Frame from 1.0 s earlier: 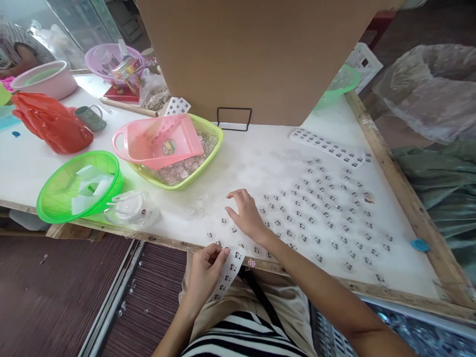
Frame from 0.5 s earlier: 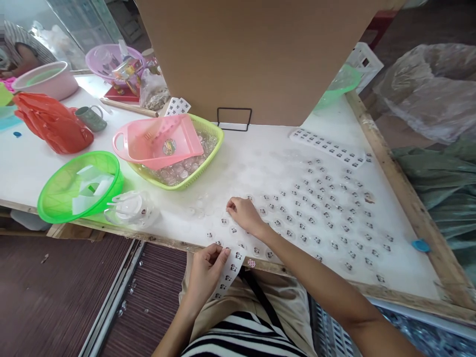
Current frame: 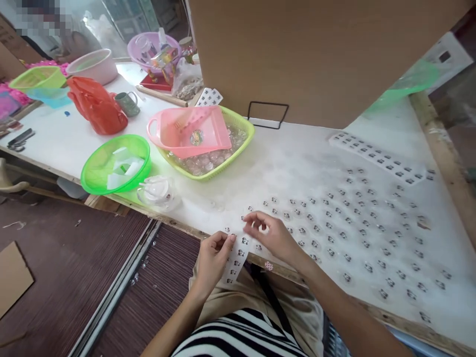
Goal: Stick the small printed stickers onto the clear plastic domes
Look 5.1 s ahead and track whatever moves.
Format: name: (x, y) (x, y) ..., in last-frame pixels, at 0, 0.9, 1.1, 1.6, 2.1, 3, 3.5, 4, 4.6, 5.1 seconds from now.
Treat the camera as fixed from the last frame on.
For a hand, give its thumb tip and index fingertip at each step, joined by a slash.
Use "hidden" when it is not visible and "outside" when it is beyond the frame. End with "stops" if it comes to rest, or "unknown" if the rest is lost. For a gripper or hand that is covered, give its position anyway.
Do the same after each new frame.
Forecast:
white sticker sheet strip: (237, 258) (238, 258) (240, 263) (254, 279) (247, 272) (246, 272) (244, 272) (226, 253) (229, 262) (236, 265)
left hand: (235, 236)/(234, 249) (237, 235)/(234, 247) (240, 239)/(236, 252) (253, 267)/(249, 278) (247, 260)/(244, 269) (245, 261)/(242, 271) (243, 259)/(239, 269) (221, 241)/(220, 253) (229, 238)/(227, 245) (235, 242)/(230, 253)
right hand: (244, 223)/(246, 223) (254, 230)/(255, 232) (244, 235)/(247, 221) (234, 221)/(237, 209) (229, 216)/(226, 205) (205, 214)/(205, 215) (204, 215)/(202, 213) (217, 212)/(215, 215) (239, 239)/(238, 239) (240, 237)/(240, 222)

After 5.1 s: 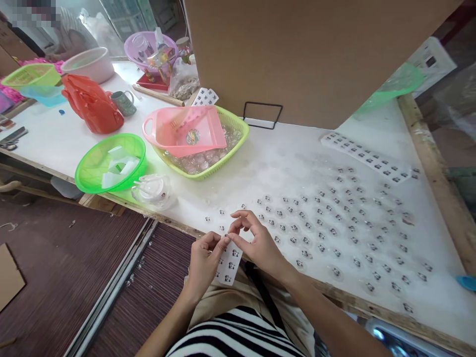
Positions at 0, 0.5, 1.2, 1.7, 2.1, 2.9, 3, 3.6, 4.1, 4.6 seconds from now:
white sticker sheet strip: (229, 261) (235, 254) (231, 252) (232, 254) (232, 254) (229, 248) (231, 248) (232, 254) (233, 255) (241, 251)
left hand: (229, 238)/(224, 249) (231, 241)/(229, 250) (228, 239)/(226, 248) (228, 241)/(227, 249) (229, 241)/(227, 251) (228, 237)/(227, 241) (230, 237)/(230, 234) (231, 235)/(230, 244) (232, 237)/(229, 247) (237, 241)/(234, 250)
right hand: (233, 233)/(234, 219) (239, 201)/(245, 189) (234, 202)/(231, 191) (248, 189)/(249, 189) (250, 196)/(248, 197) (236, 240)/(239, 237) (238, 241)/(242, 244) (242, 242)/(241, 237) (249, 235)/(249, 235) (258, 228)/(265, 215)

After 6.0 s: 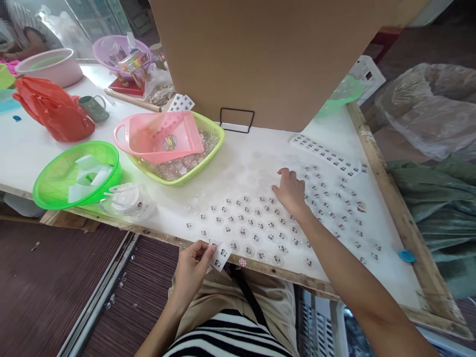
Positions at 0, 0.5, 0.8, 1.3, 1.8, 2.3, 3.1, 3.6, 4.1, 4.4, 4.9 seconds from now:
right hand: (275, 185)/(277, 176) (263, 186)/(264, 189) (264, 189)/(264, 190) (262, 190)/(262, 184) (219, 248)/(223, 242) (221, 247)/(224, 252) (220, 241)/(220, 223) (255, 198)/(266, 184) (253, 191)/(257, 180) stops

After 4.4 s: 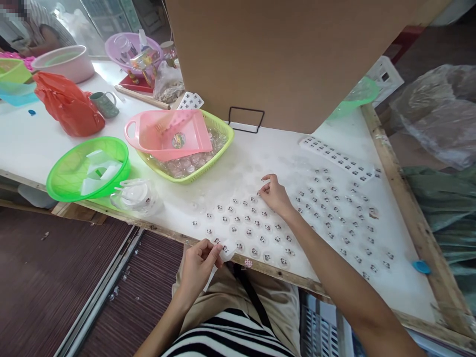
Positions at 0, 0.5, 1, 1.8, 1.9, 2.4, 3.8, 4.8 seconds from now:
white sticker sheet strip: (225, 251) (224, 253) (226, 253) (227, 251) (226, 251) (222, 265) (224, 261) (221, 259)
left hand: (221, 246)/(218, 259) (221, 246)/(218, 260) (224, 245)/(220, 259) (223, 244)/(220, 258) (224, 244)/(221, 257) (226, 244)/(225, 245) (227, 247)/(223, 260) (224, 245)/(220, 258)
right hand: (261, 192)/(262, 181) (262, 188)/(265, 179) (289, 180)/(288, 182) (287, 179)/(289, 179) (282, 182)/(282, 185) (230, 245)/(236, 255) (256, 186)/(262, 177) (244, 185)/(245, 185)

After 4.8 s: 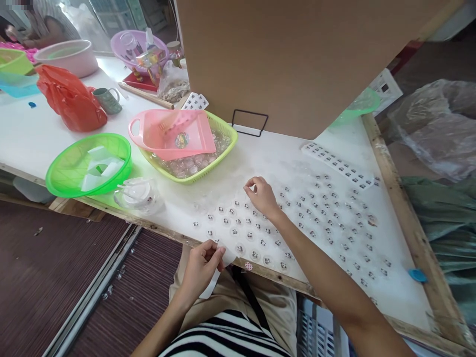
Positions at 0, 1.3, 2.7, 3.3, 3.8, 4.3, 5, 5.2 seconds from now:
white sticker sheet strip: (222, 261) (28, 204) hidden hidden hidden hidden hidden hidden
white sticker sheet strip: (337, 165) (337, 165) (337, 165) (363, 165) (390, 164) (364, 262) (179, 235) (183, 240)
left hand: (226, 248)/(221, 260) outside/(21, 176) (235, 232)/(239, 229) (237, 234)/(239, 234) (238, 238)/(240, 238) (292, 255)/(287, 239) (170, 243)/(171, 252) (170, 249)/(174, 254)
right hand: (246, 188)/(247, 187) (267, 223)/(260, 224) (356, 177)/(359, 179) unknown

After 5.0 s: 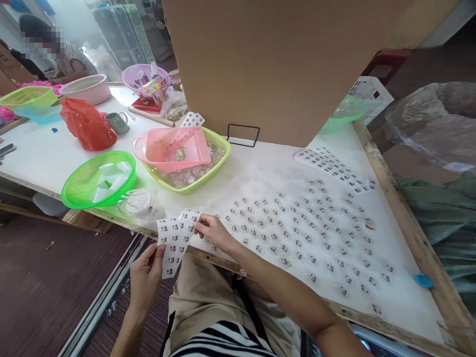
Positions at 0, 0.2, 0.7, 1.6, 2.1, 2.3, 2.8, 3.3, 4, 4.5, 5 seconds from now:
white sticker sheet strip: (176, 240) (177, 243) (173, 259) (157, 300) (170, 302) (178, 290) (185, 280) (184, 281) (179, 279) (178, 280) (178, 283)
left hand: (167, 247)/(168, 256) (165, 250)/(169, 255) (169, 268)/(178, 261) (161, 300)/(155, 266) (177, 268)/(175, 258) (183, 255)/(185, 259) (191, 253)/(194, 261) (191, 252)/(196, 264) (188, 252)/(190, 261) stops
right hand: (189, 223)/(197, 231) (192, 218)/(199, 227) (172, 240)/(180, 244) (162, 257)/(160, 255) (181, 264)/(182, 263) (194, 252)/(192, 253) (205, 245)/(204, 246) (203, 220)/(210, 208) (201, 217)/(193, 209) (210, 212)/(209, 214) (209, 212)/(207, 208)

